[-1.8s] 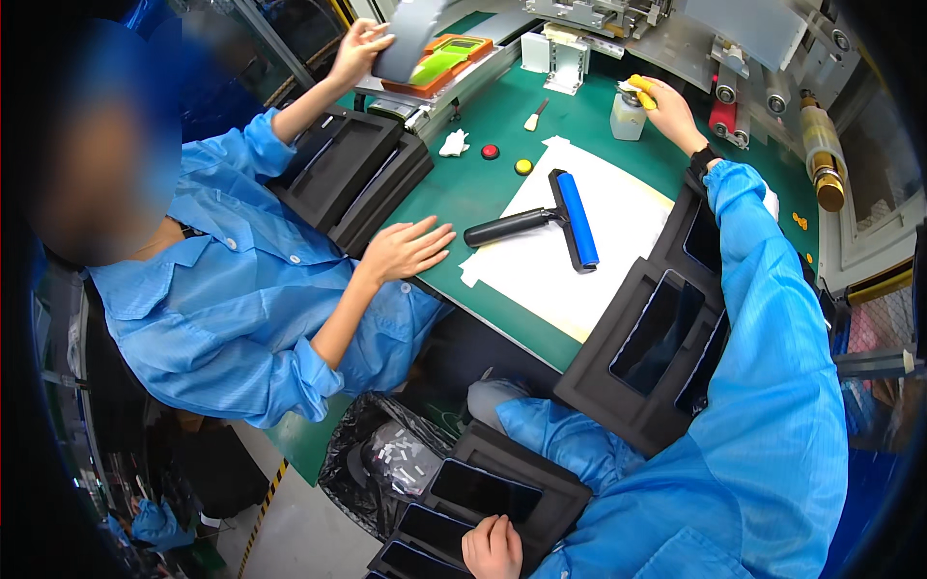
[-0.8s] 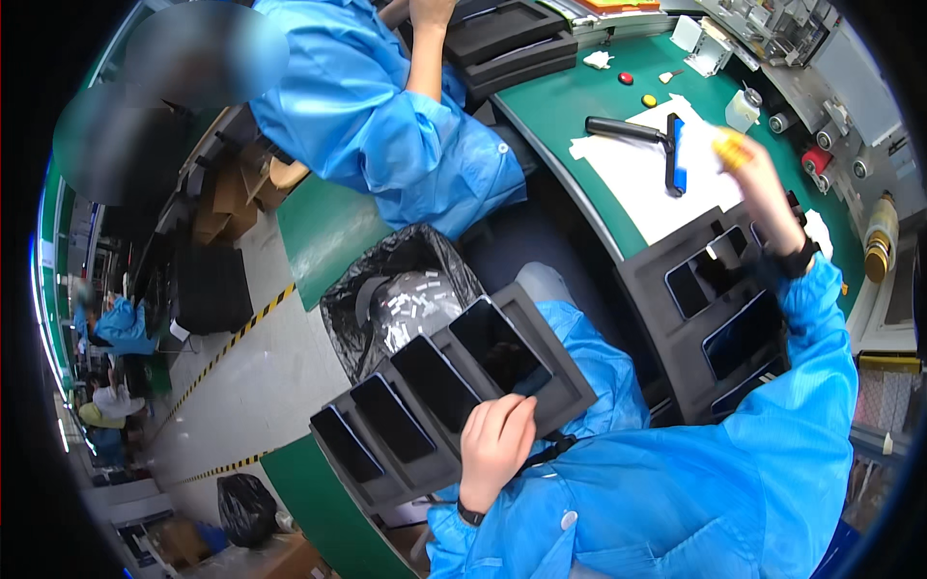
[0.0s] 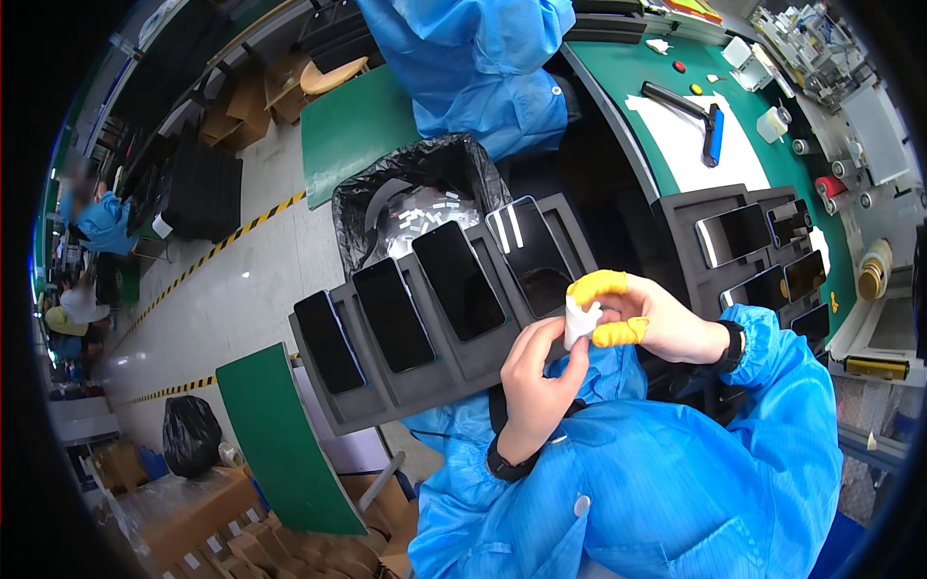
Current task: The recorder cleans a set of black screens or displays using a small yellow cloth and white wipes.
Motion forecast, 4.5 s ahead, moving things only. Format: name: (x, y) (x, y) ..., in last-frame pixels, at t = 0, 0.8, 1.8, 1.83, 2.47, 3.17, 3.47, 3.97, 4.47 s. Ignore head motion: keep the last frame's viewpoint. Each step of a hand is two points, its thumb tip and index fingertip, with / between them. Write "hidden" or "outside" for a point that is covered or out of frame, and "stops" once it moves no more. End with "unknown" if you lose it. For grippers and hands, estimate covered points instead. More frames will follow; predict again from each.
small white wipe: (579, 320) (508, 250) (509, 267) (497, 242) (553, 312) (541, 271) (554, 285) (561, 328) (512, 254)
left hand: (579, 344)/(564, 320) (544, 351)/(541, 344) (540, 354)/(540, 348) stops
right hand: (599, 342)/(575, 297) (540, 263)/(523, 254) (522, 259)/(520, 254) (517, 250)/(517, 244) (564, 304)/(563, 298) (560, 273)/(555, 265) (573, 287)/(571, 279) (578, 319)/(578, 311) (542, 276)/(542, 269)

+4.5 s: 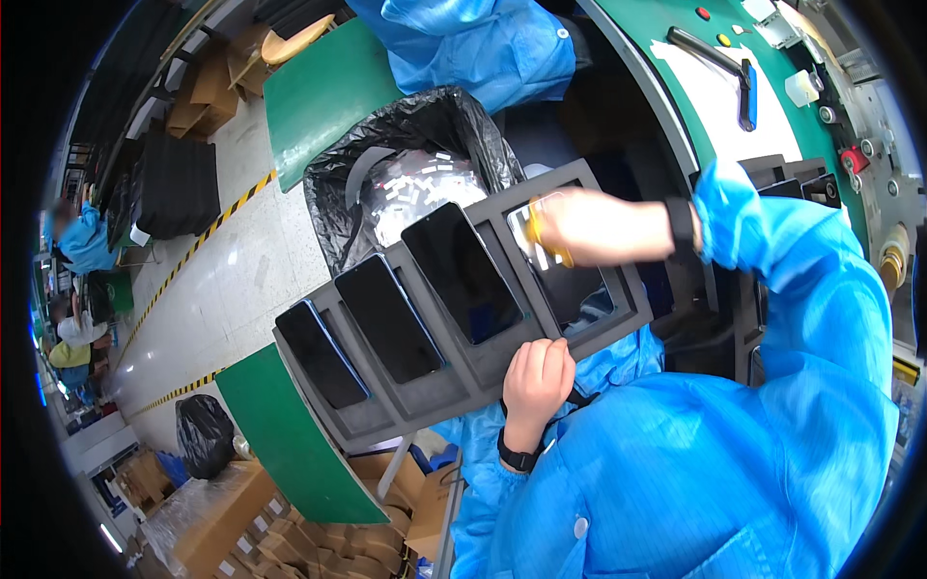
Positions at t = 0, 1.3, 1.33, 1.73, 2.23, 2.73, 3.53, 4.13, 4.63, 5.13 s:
small white wipe: (530, 232) (571, 332) (574, 333) (573, 256) (492, 306) (454, 290) (421, 221) (497, 333) (472, 235) (450, 263)
right hand: (567, 257)/(566, 249) (600, 332)/(590, 322) (604, 333)/(594, 324) (601, 261)/(595, 254) (523, 302)/(510, 296) (490, 300)/(477, 295) (464, 260)/(464, 252) (518, 316)/(511, 307) (499, 244)/(489, 233) (474, 251)/(472, 247)

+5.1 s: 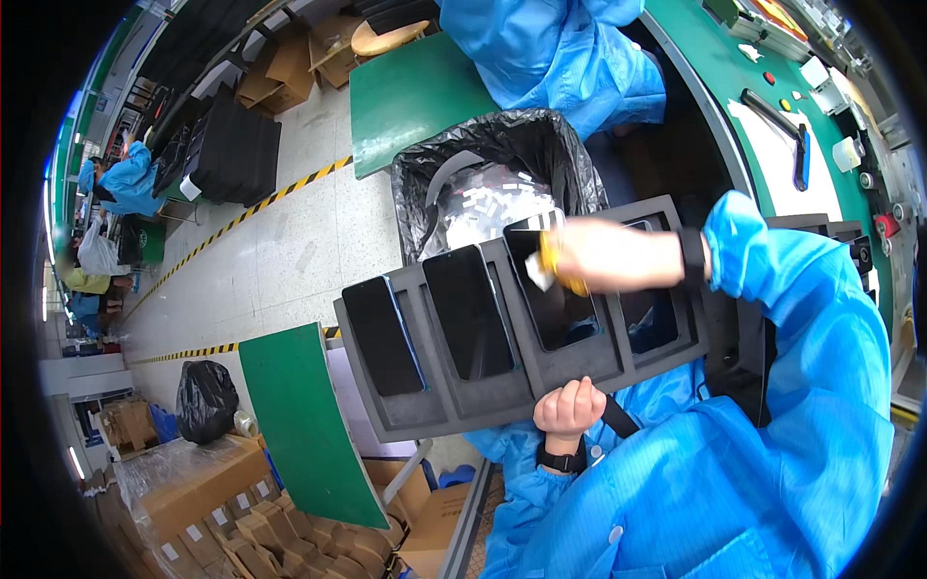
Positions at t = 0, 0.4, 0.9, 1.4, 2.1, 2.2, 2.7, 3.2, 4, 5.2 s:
small white wipe: (539, 269) (538, 227) (521, 294) (531, 233) (576, 333) (556, 289) (548, 345) (517, 279) (462, 337) (459, 334)
left hand: (589, 383)/(588, 379) (591, 381)/(590, 377) (596, 381)/(593, 375) (598, 377)/(596, 371) (590, 379)/(589, 376) (592, 378)/(592, 374) (593, 378)/(592, 373) (598, 374)/(596, 368) (608, 376)/(605, 368) (608, 374)/(605, 367)
right hand: (564, 262)/(562, 258) (558, 230)/(549, 220) (550, 287)/(534, 278) (553, 250)/(536, 242) (604, 340)/(592, 331) (586, 298)/(570, 289) (584, 355)/(560, 345) (545, 283)/(524, 275) (488, 337)/(483, 330) (485, 330)/(477, 322)

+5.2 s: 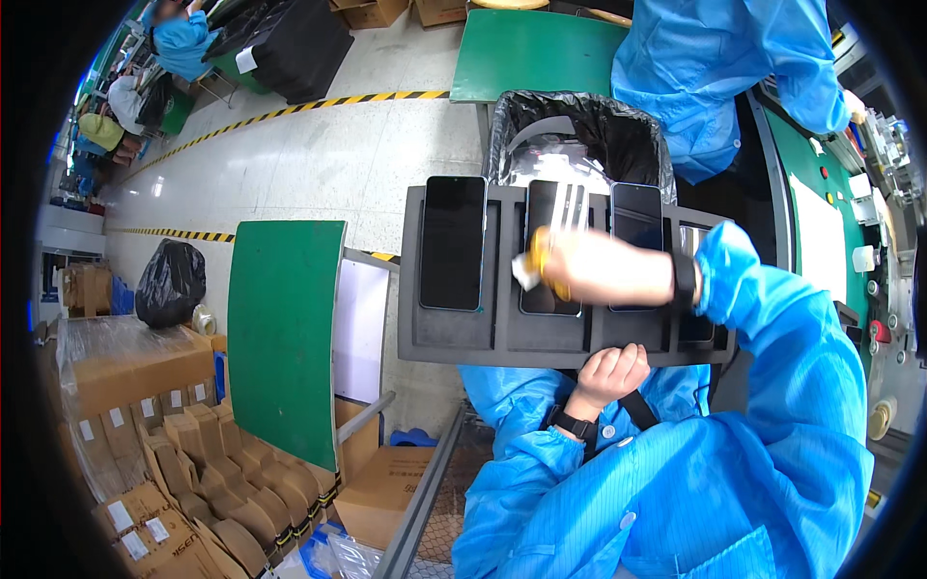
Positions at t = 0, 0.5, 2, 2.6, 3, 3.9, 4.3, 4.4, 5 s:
small white wipe: (524, 269) (562, 162) (542, 330) (572, 317) (556, 219) (451, 316) (430, 220) (427, 263) (430, 278)
black foam tray of screens: (582, 276) (583, 276) (581, 276) (582, 276) (583, 274) (550, 270) (553, 268) stops
right hand: (553, 273)/(547, 263) (575, 172)/(561, 159) (568, 336)/(551, 322) (600, 323)/(596, 314) (566, 226)/(557, 209) (473, 313)/(470, 301) (456, 227)/(437, 217) (448, 274)/(443, 266) (454, 279)/(446, 270)

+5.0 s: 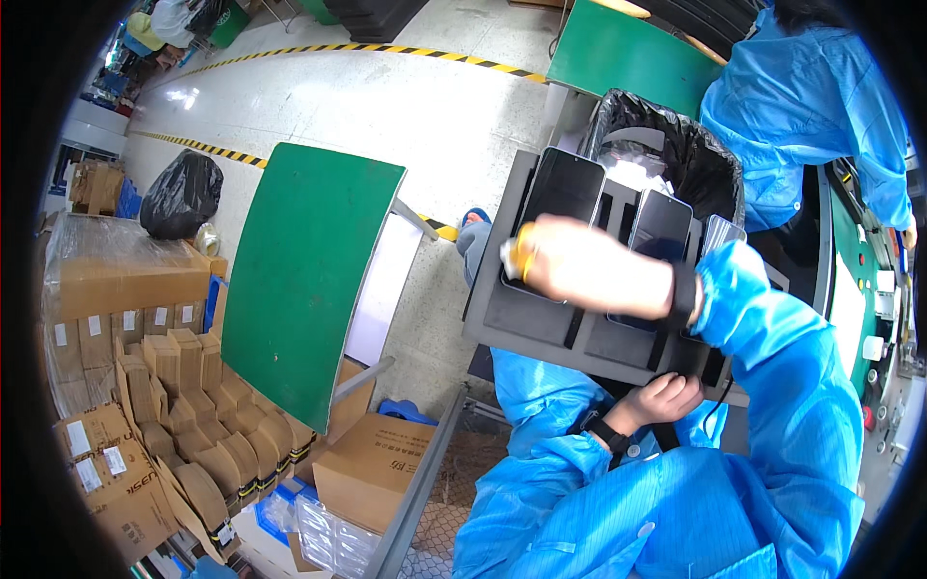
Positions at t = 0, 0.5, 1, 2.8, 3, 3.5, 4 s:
small white wipe: (510, 258) (531, 205) (553, 167) (545, 333) (536, 204) (514, 269) (526, 310)
right hand: (537, 265)/(531, 254) (558, 222)/(552, 211) (588, 194)/(576, 181) (573, 339)/(573, 327) (566, 222)/(548, 204) (543, 282)/(540, 273) (555, 322)/(550, 312)

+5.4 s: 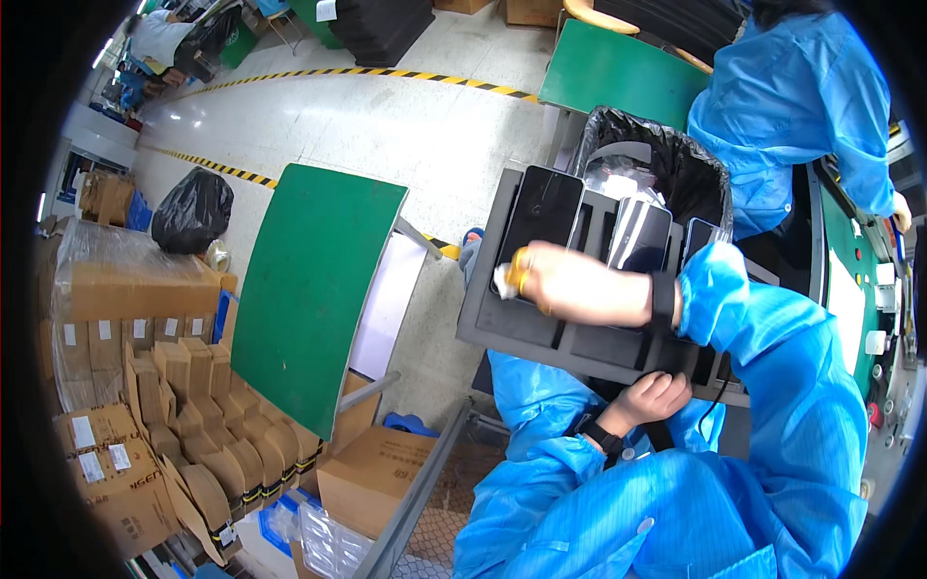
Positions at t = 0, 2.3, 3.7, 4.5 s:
small white wipe: (504, 281) (694, 555) hidden hidden
black foam tray of screens: (608, 287) (767, 460) (806, 447) (806, 447)
black screen with white label: hidden hidden (725, 329) (731, 304)
black screen with white label: hidden (718, 283) (675, 296) (681, 277)
black screen with white label: hidden (634, 259) (634, 259) (618, 288)
black screen with white label: hidden (578, 253) (578, 253) (553, 252)
left hand: (681, 385)/(682, 381) (807, 347)/(814, 335) (689, 249)/(690, 232) (552, 220)/(555, 200)
right hand: (529, 298)/(530, 292) (692, 564)/(694, 563) (736, 289)/(744, 275) (613, 258)/(623, 235)

